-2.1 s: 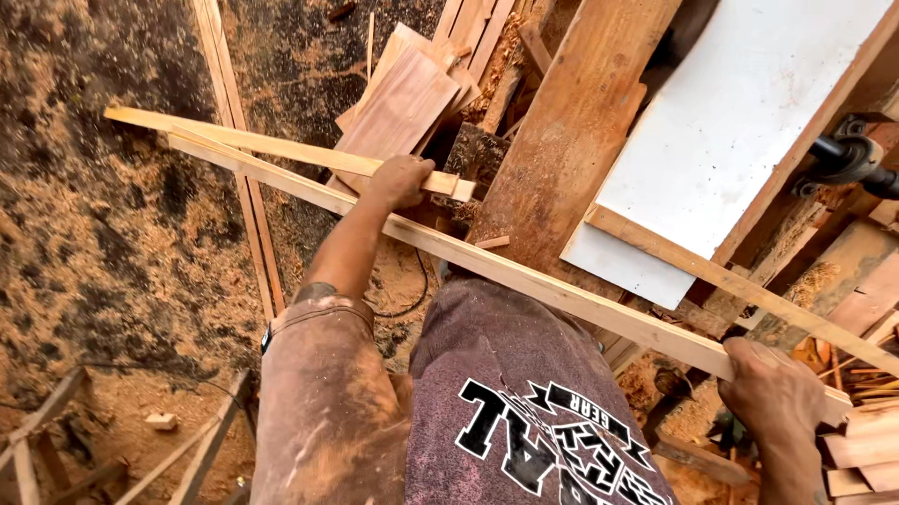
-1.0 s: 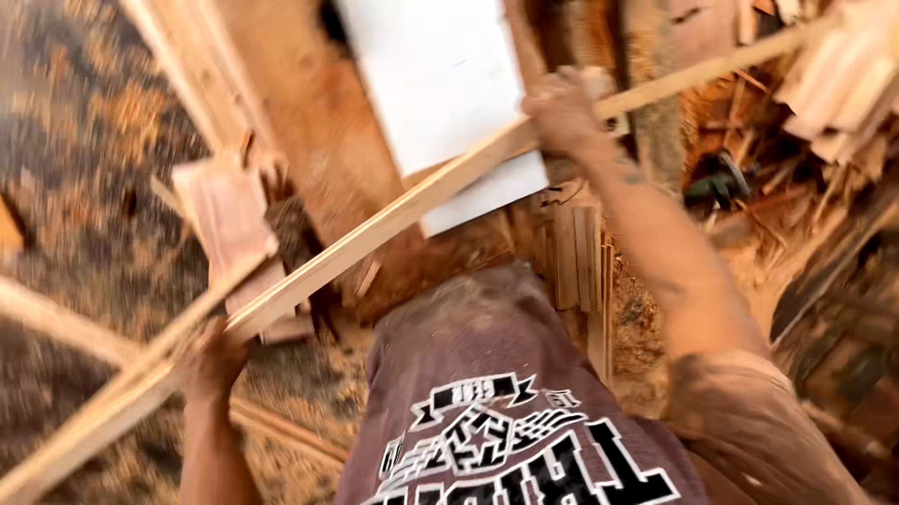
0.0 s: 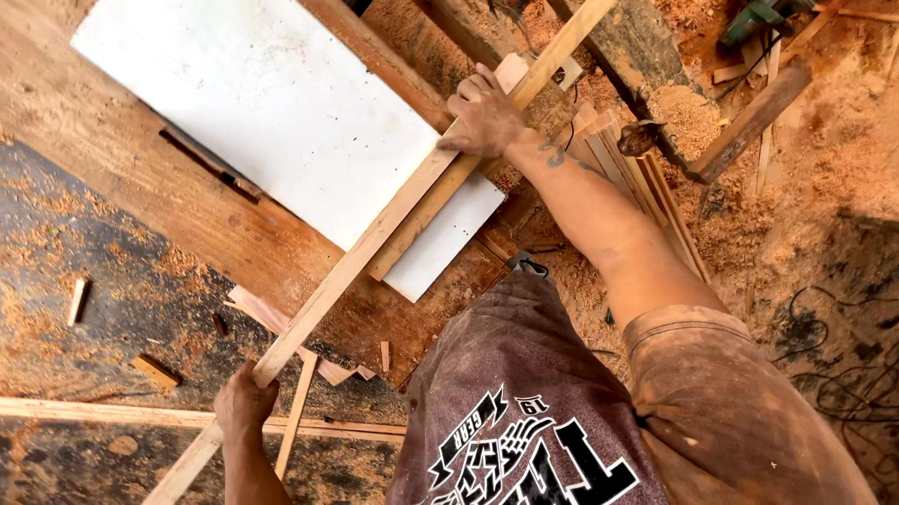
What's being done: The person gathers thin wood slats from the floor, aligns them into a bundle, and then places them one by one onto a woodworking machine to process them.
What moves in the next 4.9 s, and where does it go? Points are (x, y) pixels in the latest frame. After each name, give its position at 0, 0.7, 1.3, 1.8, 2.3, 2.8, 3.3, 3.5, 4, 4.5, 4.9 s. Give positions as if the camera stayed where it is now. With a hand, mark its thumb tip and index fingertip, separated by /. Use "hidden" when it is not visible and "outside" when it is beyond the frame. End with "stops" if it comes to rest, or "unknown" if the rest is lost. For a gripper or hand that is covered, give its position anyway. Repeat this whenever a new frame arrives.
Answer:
bundle of long wood slats: (334, 285) (309, 319) (267, 276) (126, 344) (274, 410) (324, 411) (356, 379) (367, 358) (441, 365) (427, 352) (407, 337)
bundle of short cut slats: hidden hidden hidden (403, 30) (496, 139) (456, 125) (589, 288) (621, 267) (620, 187) stops
white sliding saw board with wooden fence: (288, 119) (352, 170) (313, 132) (238, 69) (313, 146) (379, 200) stops
left hand: (270, 379)/(263, 372) (283, 366)/(272, 365) (231, 331)/(228, 332) (176, 294)/(170, 289) (288, 399)/(278, 395) (342, 415)/(339, 409) (381, 382)/(379, 386) (392, 366)/(392, 369) (458, 334)/(439, 323) (391, 406)/(367, 378) (353, 419)/(318, 392)
right hand: (437, 149)/(460, 114) (415, 267)/(381, 197) (360, 221)/(335, 151) (298, 166)/(268, 91) (399, 239)/(391, 187) (464, 175)/(478, 132) (622, 304)/(631, 311) (659, 283)/(667, 287) (554, 319)/(544, 273) (575, 244)/(570, 231) (564, 210)/(542, 195)

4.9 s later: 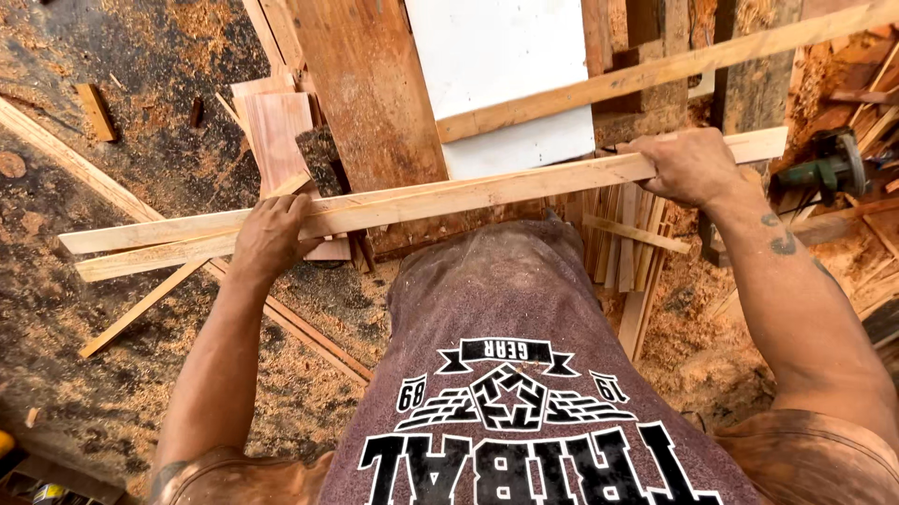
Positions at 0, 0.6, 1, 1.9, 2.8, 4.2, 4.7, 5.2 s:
bundle of long wood slats: (428, 201) (414, 200) (403, 188) (370, 189) (402, 161) (391, 126) (364, 93) (181, 29)
white sliding saw board with wooden fence: (499, 56) (499, 56) (499, 56) (499, 56) (499, 56) (495, 22) outside outside
left hand: (323, 245)/(306, 198) (329, 214)/(325, 197) (329, 207)/(321, 164) (335, 207)/(328, 173) (290, 207)/(276, 190) (277, 162)/(276, 154) (262, 117)/(261, 109) (210, 21)/(208, 23)
right hand: (644, 180)/(632, 156) (642, 189)/(632, 178) (631, 205)/(622, 177) (626, 222)/(629, 209) (635, 101)/(623, 97) (467, 153)/(489, 78) (485, 96)/(509, 31) outside

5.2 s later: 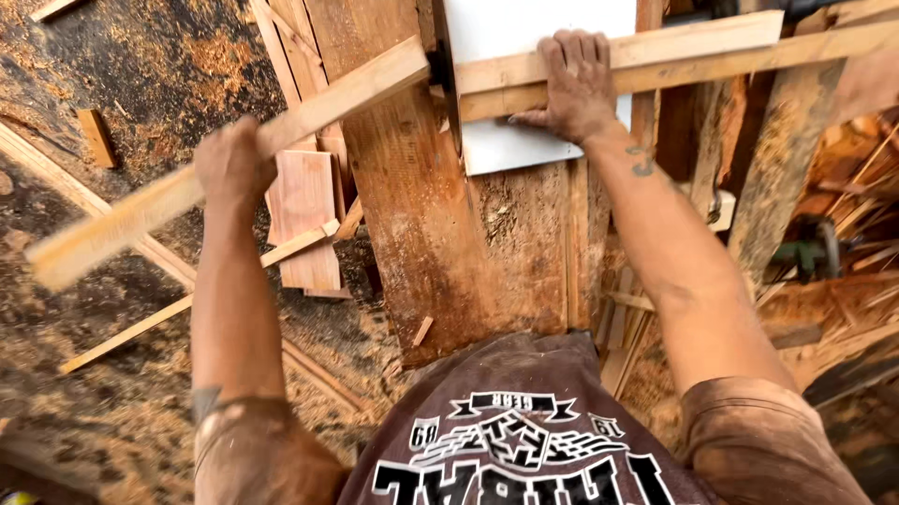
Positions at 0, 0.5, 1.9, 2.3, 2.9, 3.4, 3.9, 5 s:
bundle of long wood slats: (232, 161) (305, 377) (369, 359) (417, 382) (516, 302) (535, 247) (552, 240) (615, 74)
bundle of short cut slats: (618, 53) (585, 213) (557, 351) (576, 339) (604, 323) stops
white sliding saw board with wooden fence: (541, 28) (545, 178) (559, 188) (559, 188) (559, 188) (559, 188) (559, 188) (543, 35)
left hand: (261, 152)/(258, 155) (319, 380)/(302, 370) (378, 371)/(375, 362) (434, 373)/(428, 362) (378, 329)/(366, 317) (378, 288)/(370, 270) (404, 278)/(397, 264) (353, 115)/(352, 108)
right hand: (509, 139)/(545, 62) (588, 244)/(621, 194) (599, 406)/(609, 402) (663, 370)/(712, 353) (607, 309)/(617, 290) (604, 255)/(615, 224) (610, 227)/(640, 207) (524, 147)/(557, 67)

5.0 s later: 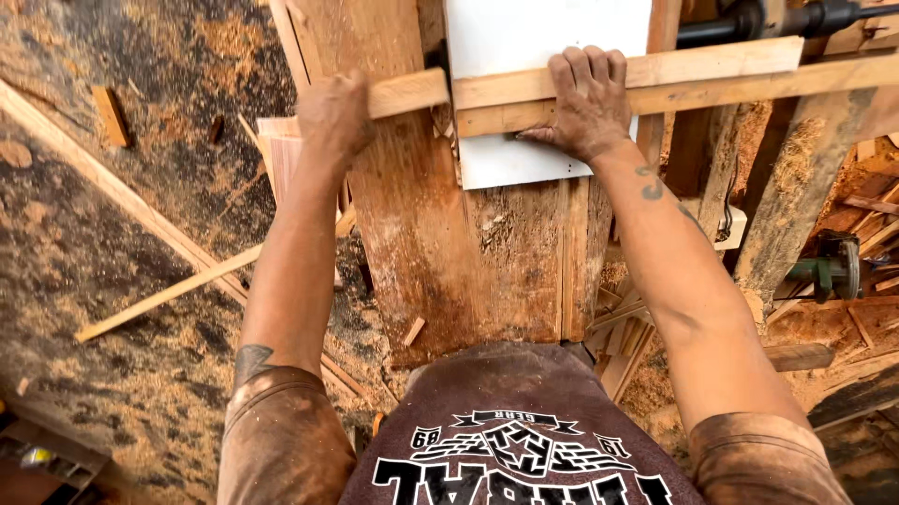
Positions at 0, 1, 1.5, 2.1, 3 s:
bundle of long wood slats: (618, 76) (644, 276) (684, 415) (598, 454) (576, 315)
bunch of stubby slat offcuts: (382, 98) (351, 309) hidden hidden hidden
white sliding saw board with wooden fence: (545, 31) (527, 109) (520, 112) (520, 112) hidden
left hand: (346, 109)/(344, 101) (404, 334)/(378, 333) outside/(766, 487) (592, 453)/(586, 444) (565, 326)/(562, 322)
right hand: (520, 148)/(558, 66) (598, 271)/(642, 233) (664, 408)/(654, 403) (554, 467)/(564, 447) (602, 325)/(629, 329)

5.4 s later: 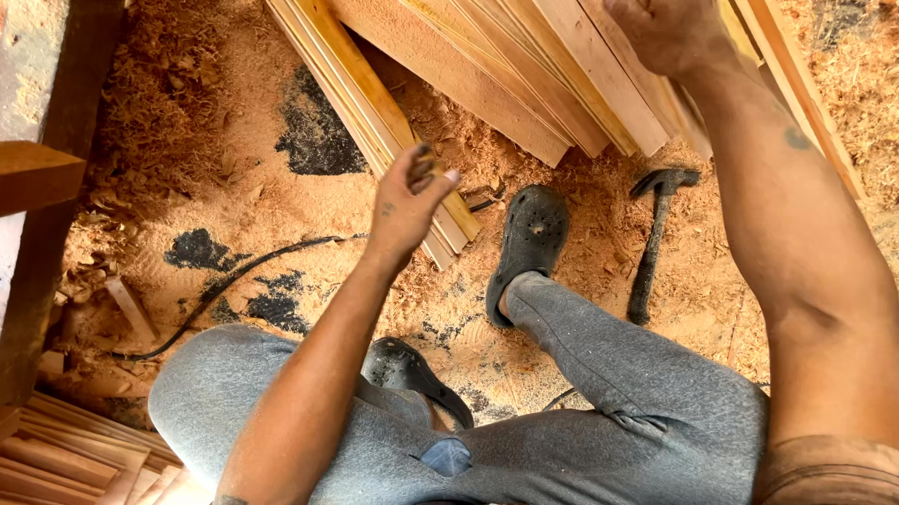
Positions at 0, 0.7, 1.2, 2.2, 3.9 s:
bundle of short cut slats: hidden (445, 191) (442, 188) (458, 175) (427, 160)
left hand: (462, 176)/(429, 145) (501, 212)/(493, 204) (492, 203)/(486, 196) (493, 205)/(484, 190) (467, 195)/(454, 178)
right hand: outside/(627, 26) (535, 63)/(549, 10) (574, 56)/(603, 18) (498, 138)/(507, 106) (650, 8)/(659, 24)

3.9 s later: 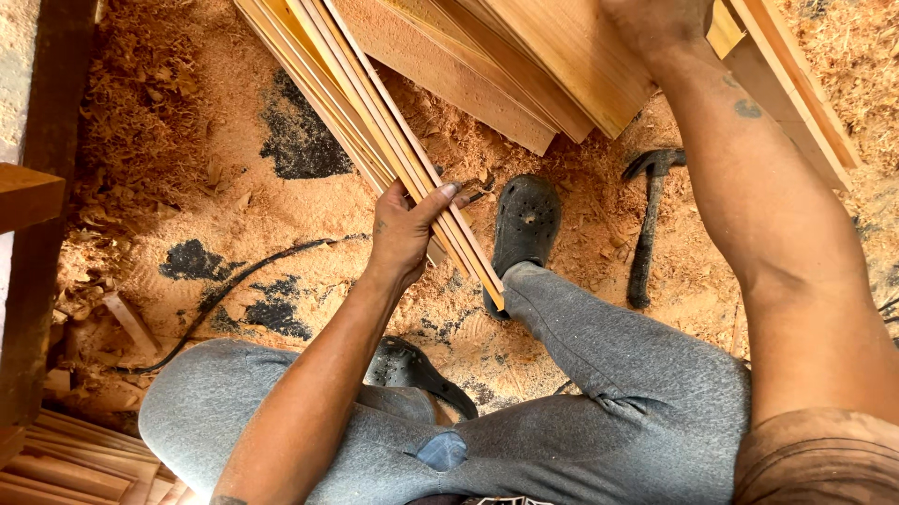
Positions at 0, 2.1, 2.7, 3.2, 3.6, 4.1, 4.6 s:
bundle of short cut slats: (400, 154) (327, 65) stops
left hand: (448, 187)/(436, 171) (444, 204)/(403, 174) (432, 142)/(386, 114) outside outside outside outside
right hand: outside/(635, 1) outside (472, 81)/(481, 55) (285, 406)/(303, 341) outside outside outside

